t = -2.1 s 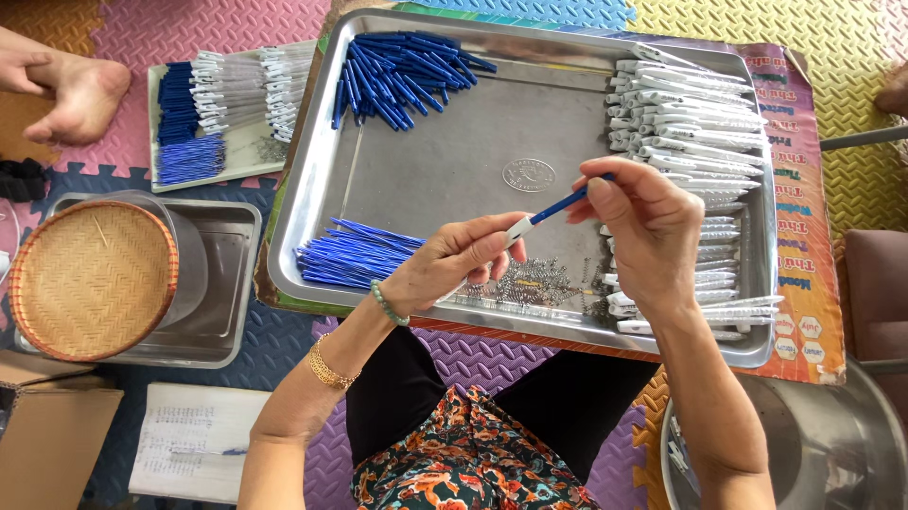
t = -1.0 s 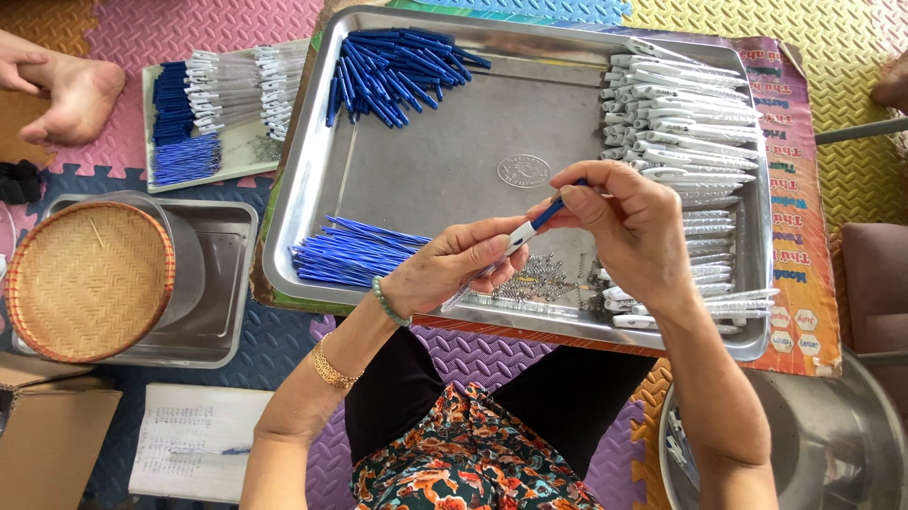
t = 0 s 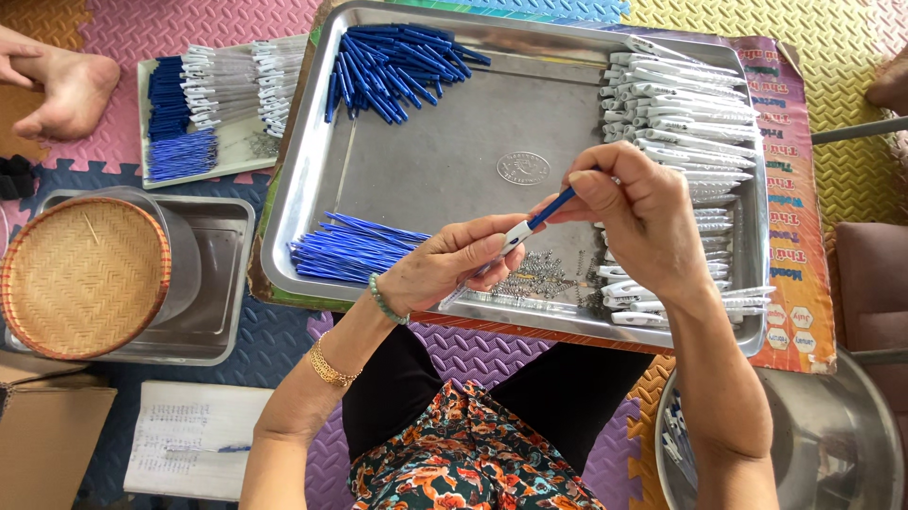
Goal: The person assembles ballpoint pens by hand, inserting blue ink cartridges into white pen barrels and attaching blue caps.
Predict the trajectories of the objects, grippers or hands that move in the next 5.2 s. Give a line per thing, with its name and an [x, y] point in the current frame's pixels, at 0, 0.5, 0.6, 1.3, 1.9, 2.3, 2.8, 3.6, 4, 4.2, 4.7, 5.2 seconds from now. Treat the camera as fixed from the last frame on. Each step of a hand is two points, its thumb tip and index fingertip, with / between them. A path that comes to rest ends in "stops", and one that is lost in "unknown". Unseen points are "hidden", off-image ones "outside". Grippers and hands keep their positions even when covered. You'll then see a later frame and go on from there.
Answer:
white pen barrel: [490, 259] [492, 266] [492, 266] [504, 258] [505, 254] [512, 259] [507, 268] [509, 276] [510, 276] [513, 277] [514, 265] [520, 268]
blue pen cap: [555, 204] [555, 216] [555, 216] [558, 202] hidden hidden hidden [577, 222] [571, 225] [572, 227] [551, 223] [561, 222]
left hand: [498, 240]/[534, 214] [497, 246]/[533, 222] [498, 246]/[534, 221] [511, 238]/[545, 208] [509, 229]/[541, 203] [518, 236]/[553, 221] [519, 240]/[550, 222] [518, 262]/[551, 230] [516, 260]/[550, 231] [519, 261]/[554, 231] [517, 244]/[553, 221] [529, 244]/[561, 236]
right hand: [583, 171]/[571, 181] [569, 193]/[553, 201] [565, 196]/[551, 197] [547, 203]/[548, 185] [545, 219]/[534, 197] [544, 202]/[537, 201] [539, 216]/[533, 214] [610, 179]/[593, 187] [597, 190]/[578, 193] [592, 192]/[592, 195] [570, 217]/[553, 208] [556, 214]/[549, 209]

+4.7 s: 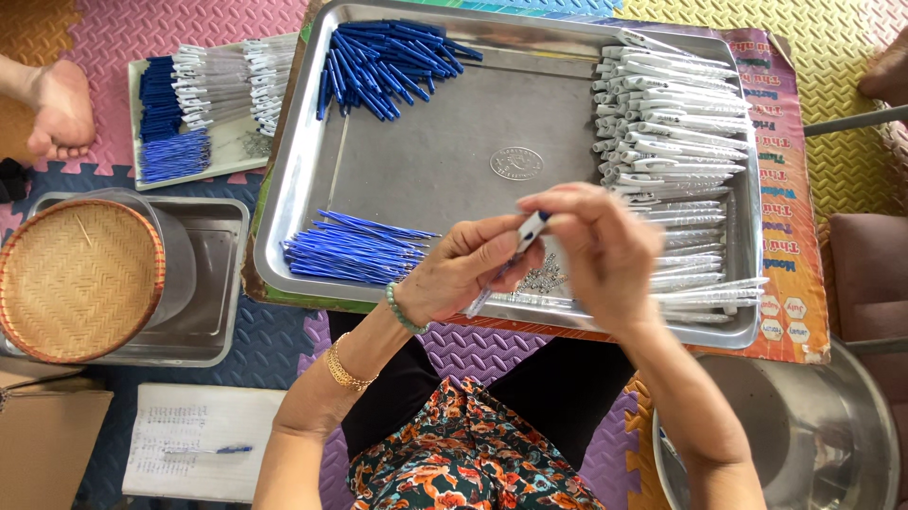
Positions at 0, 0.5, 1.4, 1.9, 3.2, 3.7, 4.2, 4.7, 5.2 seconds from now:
white pen barrel: [508, 259] [514, 262] [515, 260] [518, 265] [824, 422] [705, 423] hidden hidden hidden
blue pen cap: [543, 215] [554, 215] [554, 204] [557, 211] outside hidden hidden hidden hidden
left hand: [511, 237]/[546, 214] [522, 237]/[555, 230] [525, 233]/[554, 229] [529, 247]/[547, 256] [567, 415]/[582, 388] [478, 386]/[474, 379] [475, 389]/[463, 383] [469, 411]/[480, 392] [366, 273]/[369, 242]
right hand: [562, 209]/[545, 200] [548, 206]/[541, 201] [574, 212]/[552, 196] [575, 220]/[572, 184] outside/[860, 397] [704, 432]/[716, 424] [705, 235]/[727, 214] [425, 225]/[418, 212] [441, 221]/[437, 213]

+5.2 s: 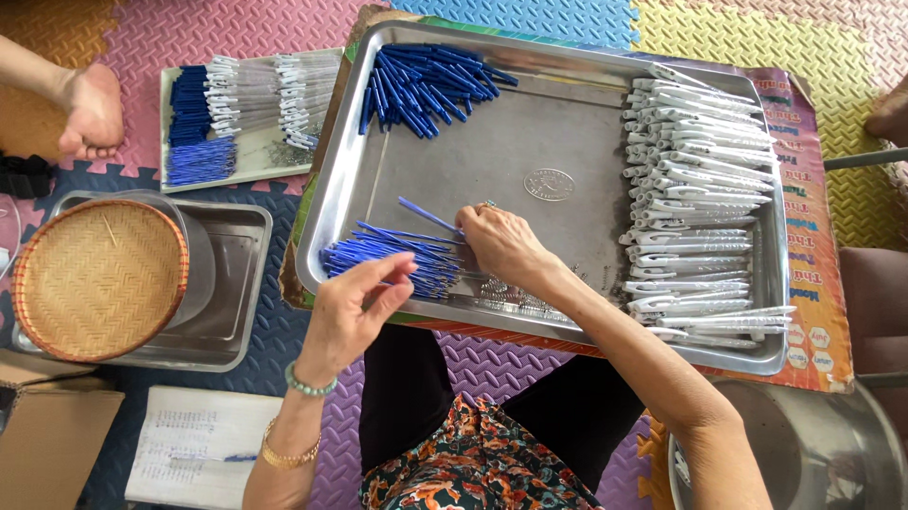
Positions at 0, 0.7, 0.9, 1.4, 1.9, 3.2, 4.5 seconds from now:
blue ink cartridge: [437, 220] [399, 254] [398, 256] [403, 263] [430, 248] [435, 242] [465, 247]
small metal spring: hidden hidden hidden hidden [548, 236] [517, 267] [521, 271]
left hand: [411, 288]/[414, 258] [427, 257]/[435, 247] [415, 256]/[423, 236] [419, 264]/[424, 248] [444, 249]/[450, 232] [446, 237]/[450, 219] [475, 246]/[483, 231]
right hand: [474, 240]/[470, 232] [507, 248]/[501, 217] [539, 214]/[537, 211] [543, 267]/[545, 267] [546, 241]/[542, 231] [524, 276]/[524, 263] [690, 275]/[688, 251]

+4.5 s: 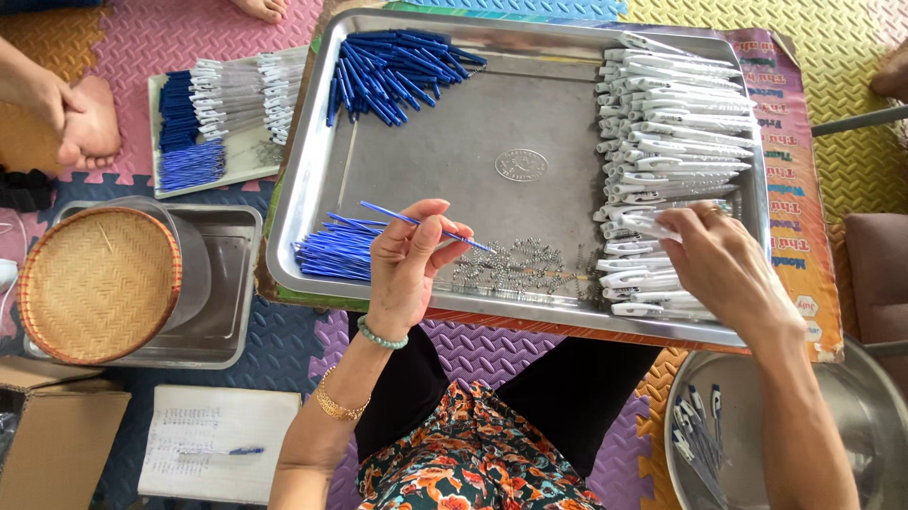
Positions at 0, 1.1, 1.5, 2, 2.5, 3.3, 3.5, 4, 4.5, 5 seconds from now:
blue ink cartridge: [427, 227] [413, 220] [420, 185] hidden hidden hidden hidden hidden hidden hidden
white pen barrel: [671, 234] [518, 256] [451, 223] [371, 205] [385, 215] [436, 231] [440, 236] [446, 246] stops
blue pen cap: hidden hidden hidden [439, 89] [448, 93] [496, 167] [492, 176] [496, 173] [498, 180] [490, 180]
left hand: [436, 226]/[445, 210] [443, 224]/[449, 204] [435, 210]/[422, 155] [370, 190]/[364, 151] [388, 196]/[395, 160] [446, 229]/[467, 191] [449, 230]/[471, 195] [453, 225]/[479, 198] stops
right hand: [666, 244]/[664, 219] [508, 264]/[500, 238] [450, 249]/[458, 221] [435, 92]/[430, 83] [443, 104]/[438, 87] [478, 192]/[472, 178] [475, 201]/[466, 184] [489, 165]/[486, 162] [490, 177]/[488, 181] [477, 181]/[481, 163]

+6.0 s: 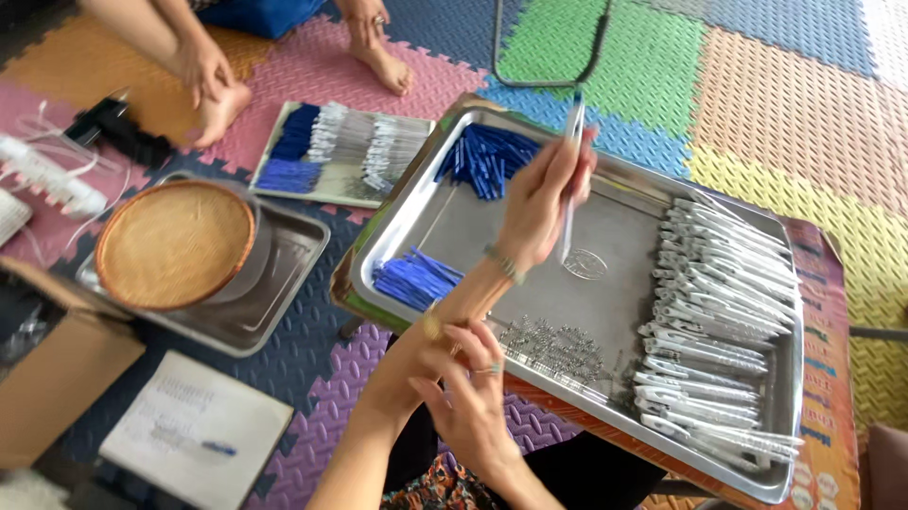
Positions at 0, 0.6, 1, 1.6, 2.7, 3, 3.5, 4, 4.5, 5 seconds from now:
white pen barrel: [570, 184] [555, 119] [626, 177] [685, 500] hidden hidden hidden hidden hidden hidden
blue pen cap: [579, 96] [524, 48] [618, 96] [702, 489] hidden hidden hidden hidden hidden hidden
blue ink cartridge: hidden hidden hidden hidden hidden hidden hidden hidden [458, 281] [460, 251]
left hand: [572, 150]/[598, 133] [541, 91]/[546, 63] [625, 154]/[636, 116] outside/[718, 500] [500, 493]/[528, 485] [473, 381]/[497, 365] [478, 249]/[484, 242] [458, 273]/[450, 268] [455, 280]/[451, 276] [479, 254]/[469, 253]
right hand: [415, 375]/[426, 357] [426, 405]/[428, 398] [512, 323]/[526, 288] outside/[673, 503] outside unknown

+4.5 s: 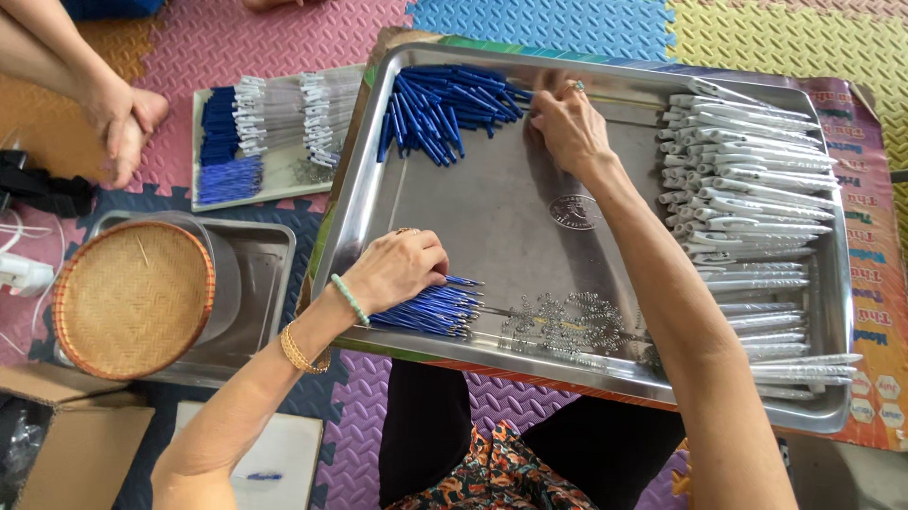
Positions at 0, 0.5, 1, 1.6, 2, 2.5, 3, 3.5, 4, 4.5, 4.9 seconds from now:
blue ink cartridge: [447, 279] [438, 254] [466, 261] [510, 268] [547, 273] [550, 260] [545, 252] [538, 249] [573, 258] hidden hidden
small metal spring: hidden [521, 254] [526, 271] [552, 283] [570, 292] [600, 299] [599, 290] [600, 290] hidden hidden hidden
white pen barrel: hidden hidden hidden hidden hidden hidden [746, 294] [651, 307] [593, 305] [414, 227] [419, 231]
left hand: [443, 279]/[437, 275] [460, 252]/[449, 251] [489, 261]/[477, 261] [525, 277]/[512, 269] [586, 288]/[600, 259] [569, 257]/[575, 234] [565, 253]/[576, 227] [562, 248]/[574, 210] [610, 289]/[624, 235] [410, 205]/[419, 176] [427, 204]/[433, 171]
right hand: [534, 120]/[537, 106] [524, 257]/[522, 251] [533, 276]/[531, 268] [532, 297]/[531, 281] [569, 302]/[573, 292] [719, 296]/[714, 275] [720, 299]/[731, 286] [634, 308]/[643, 296] [590, 308]/[600, 296] [538, 215]/[541, 197] [464, 147]/[466, 128]

